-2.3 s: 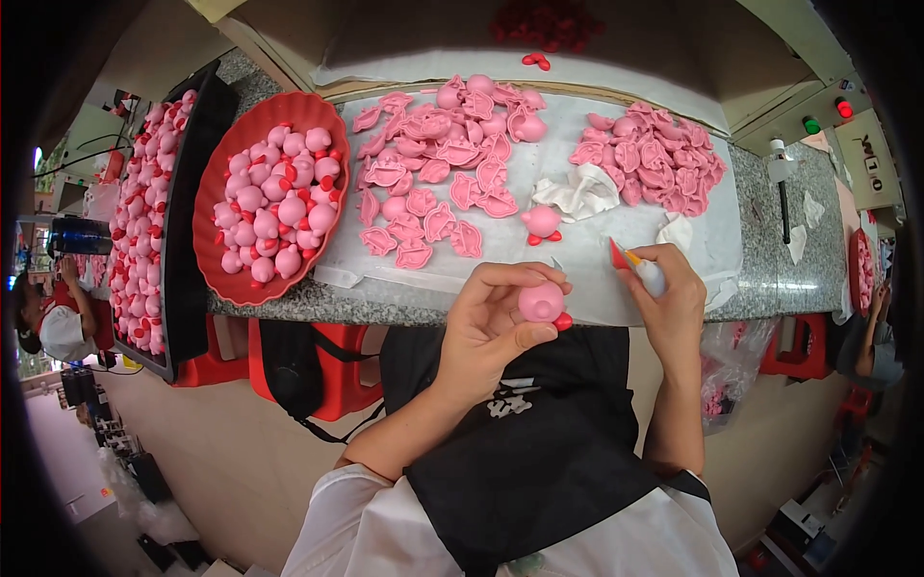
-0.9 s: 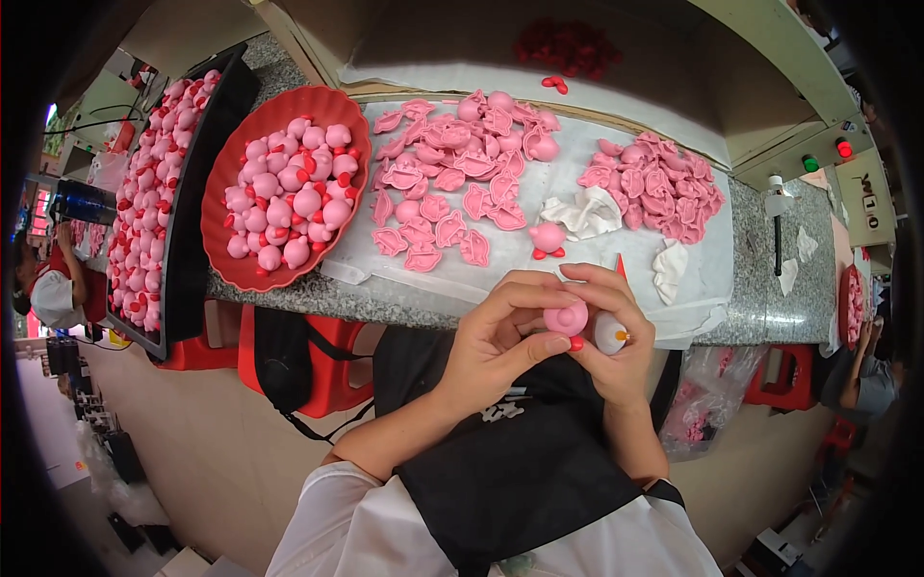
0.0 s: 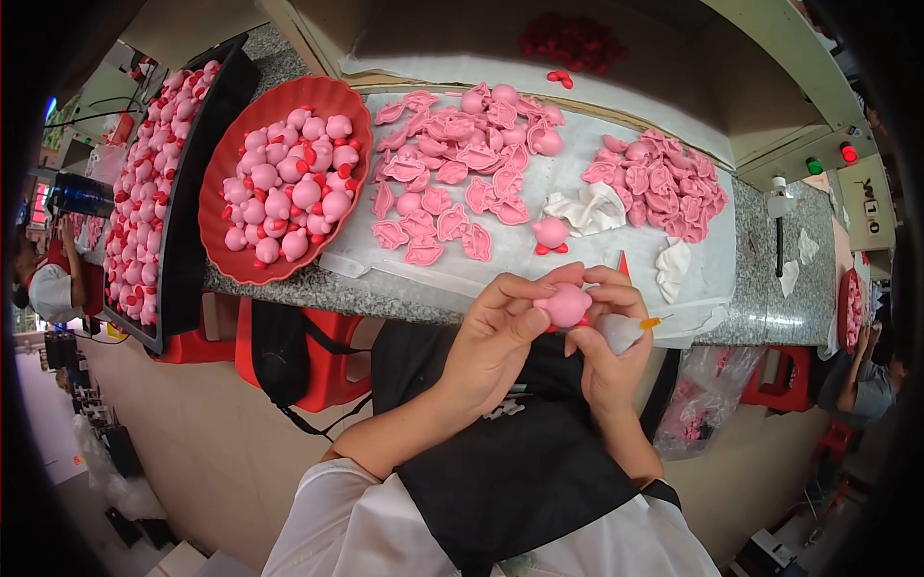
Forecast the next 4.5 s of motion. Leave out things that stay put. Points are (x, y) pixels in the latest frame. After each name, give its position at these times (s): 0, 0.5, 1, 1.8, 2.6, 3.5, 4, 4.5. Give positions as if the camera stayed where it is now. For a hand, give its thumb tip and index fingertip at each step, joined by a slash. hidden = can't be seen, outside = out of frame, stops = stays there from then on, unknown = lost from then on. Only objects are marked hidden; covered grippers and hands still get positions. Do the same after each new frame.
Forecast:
pink round toy with red feet: (566, 306) (568, 325) (567, 316) (564, 319) (560, 328) (544, 307) (532, 308) (540, 323)
small glue bottle with orange nozzle: (624, 332) (631, 342) (605, 339) (619, 334) (602, 348) (613, 322) (590, 323) (587, 332)
left hand: (537, 314)/(545, 290) (533, 332)/(551, 308) (559, 323)/(558, 315) (552, 317)/(565, 273) (544, 304)/(556, 304) (549, 333)/(541, 288) (511, 317)/(523, 287) (532, 341)/(526, 314)
right hand: (571, 331)/(592, 295) (588, 340)/(593, 313) (545, 346)/(561, 295) (562, 350)/(575, 303) (546, 360)/(566, 305) (563, 327)/(575, 276) (539, 325)/(550, 296) (527, 350)/(545, 302)

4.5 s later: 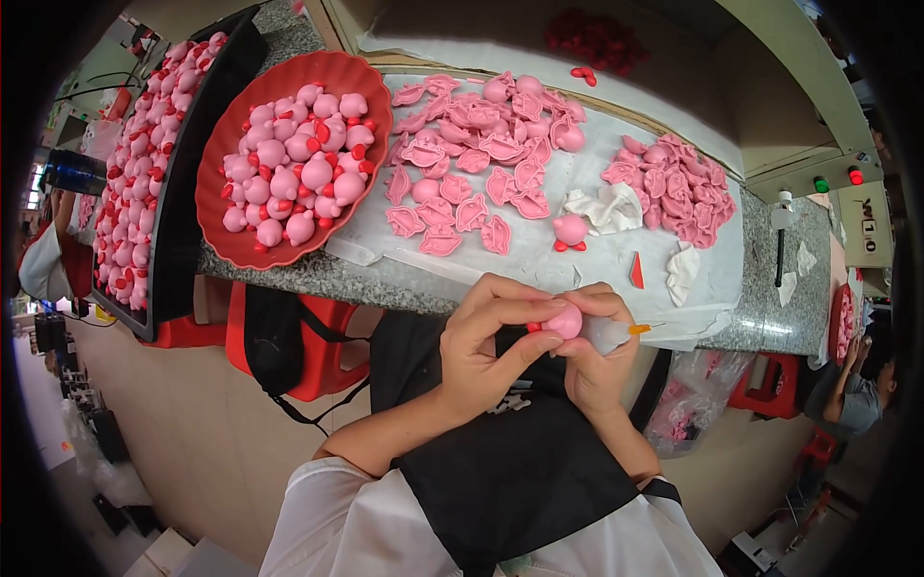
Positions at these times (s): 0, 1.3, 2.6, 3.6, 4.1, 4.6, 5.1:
pink round toy with red feet: (563, 322) (316, 213) hidden hidden hidden hidden hidden
pink round toy with red feet: (572, 231) (584, 234) (619, 281) (615, 291) (612, 302) (607, 288) (603, 286)
small glue bottle with orange nozzle: (608, 333) (613, 251) (665, 310) (668, 266) (657, 270) (667, 267) (691, 287)
left hand: (555, 340)/(551, 313) (322, 207)/(317, 194) (618, 297)/(631, 244) (611, 326)/(604, 266) (612, 332)/(608, 285) (599, 310)/(588, 260) (594, 295)/(590, 266)
right hand: (547, 349)/(567, 301) (583, 251)/(597, 222) (614, 306)/(633, 254) (640, 279)/(622, 273) (622, 293)/(615, 280) (648, 266)/(624, 269) (650, 288)/(643, 273)

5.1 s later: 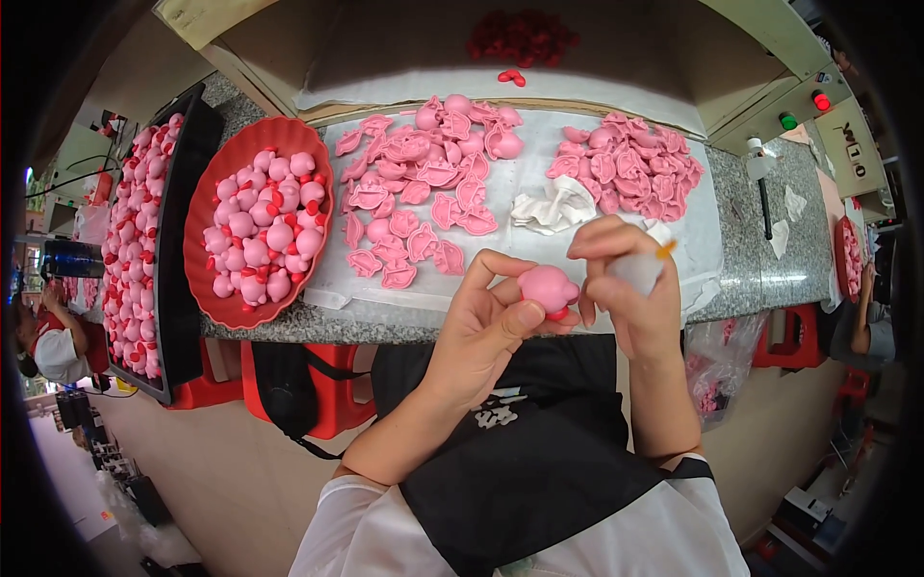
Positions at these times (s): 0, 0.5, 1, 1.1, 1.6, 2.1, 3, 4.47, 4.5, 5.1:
pink round toy with red feet: (546, 290) (560, 304) (544, 292) (545, 293) (546, 298) (542, 306) (552, 285) (317, 289) (293, 302) (137, 374)
small glue bottle with orange nozzle: (640, 271) (628, 286) (625, 303) (619, 307) (613, 305) (601, 324) (609, 289) (646, 274) (649, 277) (622, 265)
left hand: (532, 302)/(532, 272) (523, 295)/(547, 308) (540, 318)/(522, 281) (542, 324)/(519, 281) (518, 312)/(522, 290) (526, 302)/(517, 282) (513, 288)/(549, 251) (297, 293)/(310, 268) (268, 293)/(278, 276) (124, 372)/(126, 361)
right hand: (593, 282)/(586, 267) (579, 298)/(581, 280) (565, 309)/(574, 285) (559, 316)/(571, 286) (560, 323)/(570, 283) (537, 332)/(551, 287) (573, 289)/(567, 258) (608, 268)/(604, 258) (616, 273)/(614, 263) (595, 253)/(593, 245)

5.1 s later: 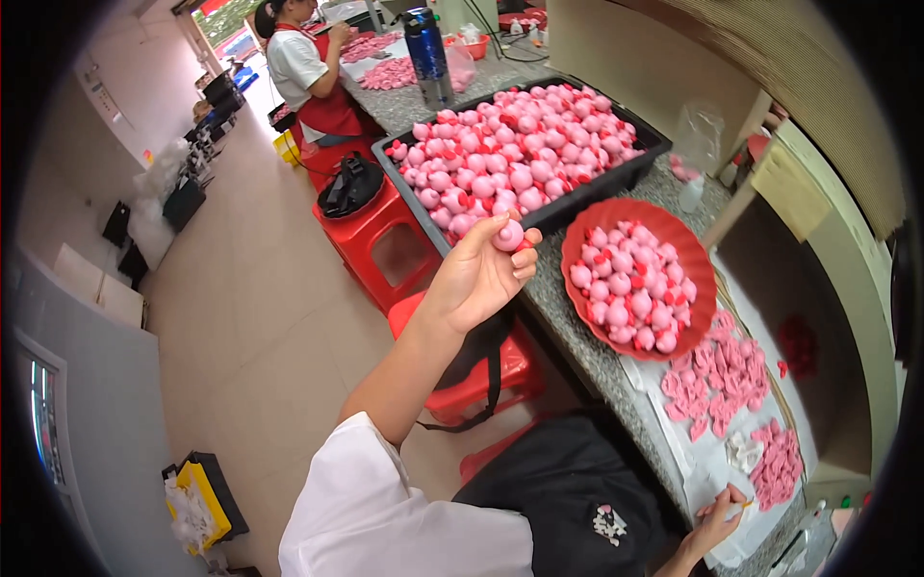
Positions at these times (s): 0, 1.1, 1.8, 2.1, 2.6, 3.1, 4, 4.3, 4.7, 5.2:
pink round toy with red feet: (507, 235) (414, 117) (424, 130) (423, 131) hidden hidden hidden hidden hidden hidden
small glue bottle with orange nozzle: (732, 509) hidden hidden hidden hidden hidden hidden hidden hidden (713, 506)
left hand: (497, 215)/(514, 217) (419, 100)/(418, 101) (423, 124)/(426, 122) (422, 124)/(422, 123) (499, 76)/(503, 69) (632, 223)/(717, 212) (522, 94)/(515, 88) (531, 113)/(516, 103) (531, 119)/(531, 114) (532, 115)/(532, 112)
right hand: (730, 492)/(730, 488) (721, 493)/(724, 496) (715, 485)/(721, 491) (715, 492)/(720, 497) (714, 487)/(720, 489) stops

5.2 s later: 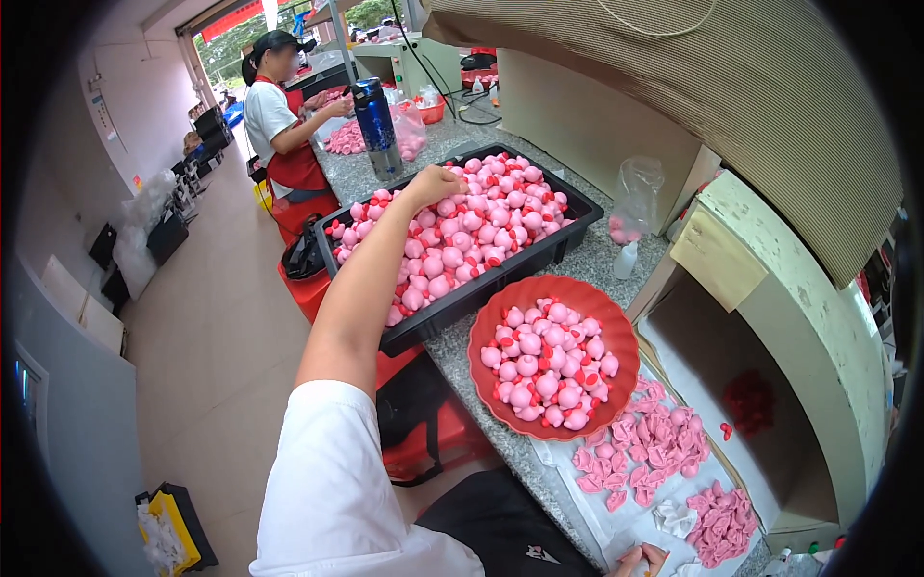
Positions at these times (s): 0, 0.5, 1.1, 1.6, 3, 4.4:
small glue bottle with orange nozzle: (641, 567) (641, 568) (637, 574) (686, 559) (655, 541) (655, 565)
pink toy half shell: hidden hidden hidden hidden (637, 504) (635, 543)
red toy feet piece: hidden hidden hidden hidden (639, 519) (645, 545)
left hand: (461, 189)/(463, 184) (489, 209)/(483, 203) (578, 440)/(585, 425) (634, 469)/(632, 464) (632, 513)/(642, 494) (627, 542)/(636, 534)
right hand: (643, 552)/(644, 548) (636, 547)/(645, 545) (632, 556)/(638, 556) (673, 544)/(676, 548) (636, 527)/(645, 518) (632, 548)/(648, 536)

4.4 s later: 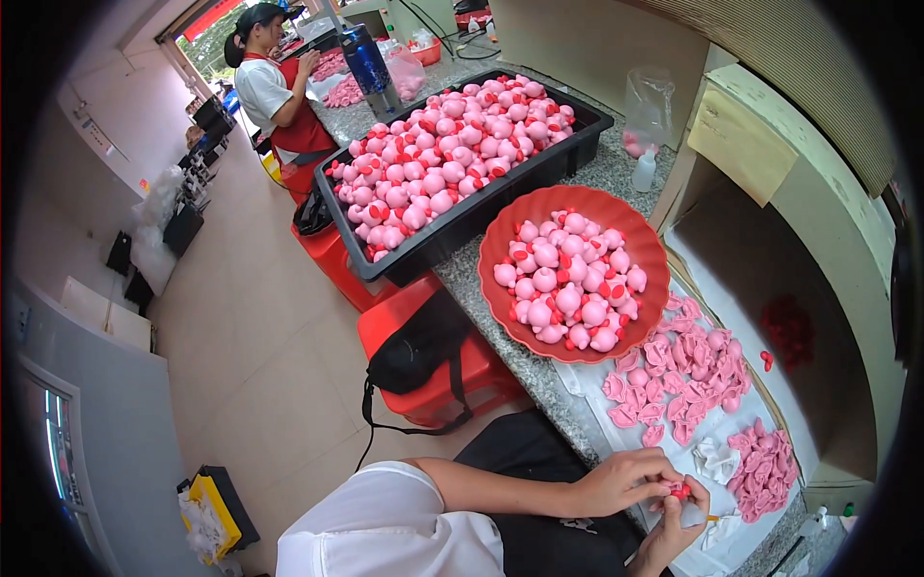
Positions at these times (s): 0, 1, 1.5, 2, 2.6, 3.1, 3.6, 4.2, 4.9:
small glue bottle with orange nozzle: (693, 516) (690, 521) (676, 530) (689, 526) (696, 531) (698, 538) (685, 538) (703, 511) (705, 529)
red toy feet piece: (683, 492) (684, 500) (675, 511) (682, 508) (688, 510) (689, 519) (683, 518) (685, 502) (670, 497)
left hand: (664, 488)/(674, 478) (670, 497)/(673, 489) (666, 501)/(665, 497) (672, 500)/(675, 495) (678, 510)/(680, 503) (672, 520)/(681, 512) (668, 517)/(683, 504) (673, 493)/(699, 464) (664, 481)/(684, 462)
right hand: (669, 495)/(686, 481) (669, 503)/(684, 492) (658, 513)/(675, 503) (664, 511)/(678, 498) (672, 515)/(689, 500) (676, 522)/(704, 508) (665, 520)/(683, 511) (685, 502)/(687, 491) (686, 533)/(710, 509)

